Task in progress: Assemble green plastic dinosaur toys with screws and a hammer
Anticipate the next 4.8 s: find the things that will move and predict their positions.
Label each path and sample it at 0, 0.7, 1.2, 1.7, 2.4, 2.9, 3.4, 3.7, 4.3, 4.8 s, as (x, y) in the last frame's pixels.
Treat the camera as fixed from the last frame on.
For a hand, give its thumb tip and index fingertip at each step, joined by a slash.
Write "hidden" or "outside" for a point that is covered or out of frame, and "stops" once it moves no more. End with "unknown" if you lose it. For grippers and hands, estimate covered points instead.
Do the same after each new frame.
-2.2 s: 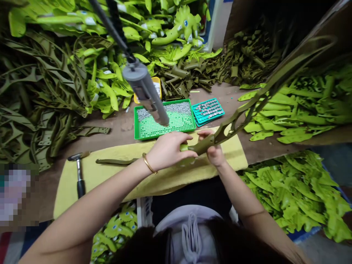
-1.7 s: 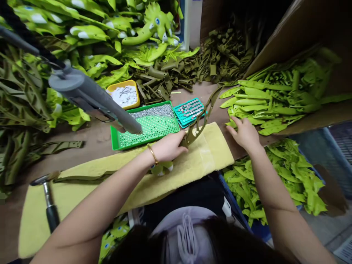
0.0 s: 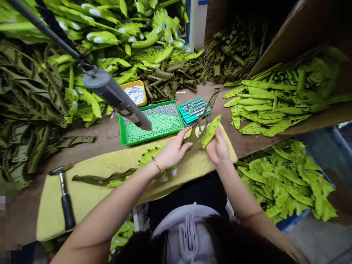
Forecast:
green dinosaur toy bow: (155, 160) (150, 160) (150, 161) (152, 159) (146, 161) (144, 162) (144, 162) (145, 159) (137, 161) (137, 160)
green plastic shell half with screw posts: (211, 131) (197, 128) (197, 129) (199, 129) (193, 134) hidden hidden hidden hidden hidden
smooth green plastic shell cover: hidden hidden hidden hidden hidden (189, 145) (188, 143) (196, 139) (185, 142) (186, 140)
left hand: (191, 143)/(190, 128) (185, 142)/(189, 127) (185, 143)/(189, 127) (189, 146)/(189, 131) (184, 149)/(188, 146) (188, 149)/(183, 152) (186, 153)/(185, 150) (191, 152)/(190, 146) (180, 153)/(177, 149) (182, 149)/(178, 149)
right hand: (220, 125)/(214, 123) (201, 127)/(197, 124) (200, 129)/(197, 126) (195, 135)/(193, 132) unknown

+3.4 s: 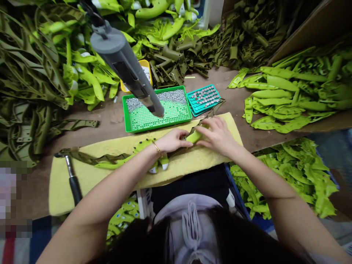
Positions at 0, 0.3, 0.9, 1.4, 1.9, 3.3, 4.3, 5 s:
green dinosaur toy bow: (150, 151) (152, 148) (143, 149) (142, 149) (145, 151) (136, 152) (127, 148) (127, 147)
smooth green plastic shell cover: (196, 135) (205, 131) (193, 133) (194, 131) (209, 130) (187, 140) (172, 140) (178, 137)
gray electric screwdriver: (127, 70) (127, 70) (127, 70) (127, 70) (127, 70) (120, 68) (161, 99) (211, 127)
left hand: (194, 145)/(192, 141) (200, 145)/(198, 137) (188, 145)/(184, 140) (190, 141)/(185, 140) (219, 134)/(211, 130) (176, 152)/(176, 143) (166, 148)/(163, 140) (167, 148)/(165, 140)
right hand: (200, 139)/(199, 129) (199, 137)/(197, 139) (230, 72)/(239, 70) (211, 113)/(212, 122) (207, 129)/(207, 138) (124, 77)/(118, 58) (141, 105)/(151, 97) (186, 128)/(190, 117)

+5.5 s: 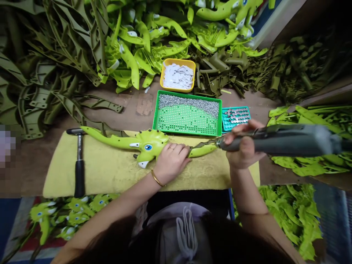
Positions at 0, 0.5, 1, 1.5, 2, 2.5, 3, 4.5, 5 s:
green dinosaur toy bow: (151, 147) (152, 146) (153, 146) (154, 146) (156, 146) (155, 146) (155, 145) (155, 146) (158, 144)
gray electric screwdriver: (278, 141) (235, 120) (252, 166) (238, 159) (247, 118) (232, 119) (266, 127) (219, 119) (223, 154)
left hand: (191, 157)/(188, 149) (188, 156)/(189, 148) (189, 156)/(185, 151) (189, 156)/(185, 151) (190, 155)/(187, 149) (191, 155)/(187, 149) (191, 156)/(187, 150) (161, 164)/(159, 160) (166, 159)/(166, 156)
right hand: (239, 136)/(242, 124) (211, 119)/(217, 112) (219, 165)/(227, 143) (208, 155)/(216, 135) (217, 119)/(225, 107) (209, 118)/(216, 107) (226, 130)/(233, 110) (197, 117)/(206, 108) (191, 162)/(195, 137)

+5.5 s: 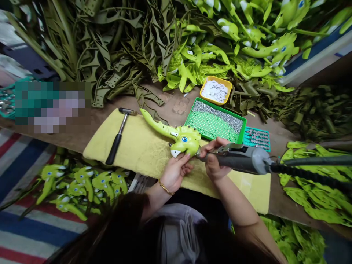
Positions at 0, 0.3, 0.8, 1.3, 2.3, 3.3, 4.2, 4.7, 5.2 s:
green dinosaur toy bow: (187, 140) (187, 144) (189, 143) (203, 150) (201, 150) (200, 150) (200, 151) (195, 153) (202, 150)
smooth green plastic shell cover: (227, 160) (226, 161) (229, 158) (234, 157) (244, 157) hidden (243, 165) (238, 170) (243, 165)
gray electric screwdriver: (238, 158) (275, 127) (252, 125) (268, 145) (243, 125) (242, 168) (256, 135) (221, 139) (245, 115)
left hand: (192, 155)/(191, 153) (183, 160)/(175, 153) (184, 151)/(176, 147) (199, 160)/(189, 156) (197, 159)/(188, 156) (196, 167)/(188, 155) (193, 166)/(190, 155) (192, 166)/(191, 156) (177, 147)/(167, 143)
right hand: (208, 158)/(218, 140) (251, 123)/(256, 117) (239, 119)/(246, 115) (237, 143)/(246, 130) (229, 120)/(236, 115) (226, 156)/(233, 137) (228, 136)/(235, 117) (192, 141)/(198, 124) (224, 113)/(232, 106)

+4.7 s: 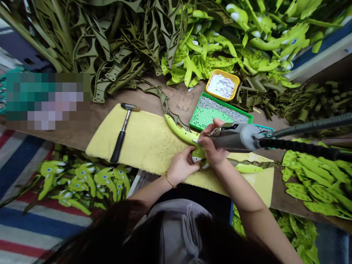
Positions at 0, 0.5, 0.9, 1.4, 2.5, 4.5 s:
green dinosaur toy bow: (201, 150) (209, 147) (210, 149) (210, 150) (218, 157) (220, 156)
smooth green plastic shell cover: (249, 169) (256, 164) (255, 161) (259, 167) (260, 168) hidden
gray electric screwdriver: (234, 137) (259, 113) (243, 113) (246, 117) (243, 107) (269, 109)
left hand: (199, 163)/(197, 153) (184, 144)/(172, 140) (182, 130)/(174, 127) (183, 131)/(175, 128) (191, 137)/(183, 134) (208, 156)/(211, 142)
right hand: (203, 140)/(208, 122) (237, 110)/(244, 103) (225, 110)/(229, 103) (232, 111)/(238, 103) (228, 102)/(232, 95) (232, 77)/(229, 79)

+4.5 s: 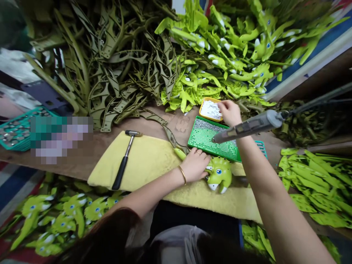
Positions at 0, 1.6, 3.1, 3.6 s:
green dinosaur toy bow: (220, 172) (162, 166) (85, 196) (69, 220)
smooth green plastic shell cover: hidden (189, 100) (98, 99) (70, 128)
left hand: (209, 173)/(210, 159) (163, 189)/(157, 182) (85, 228)/(89, 211) (65, 261)/(68, 237)

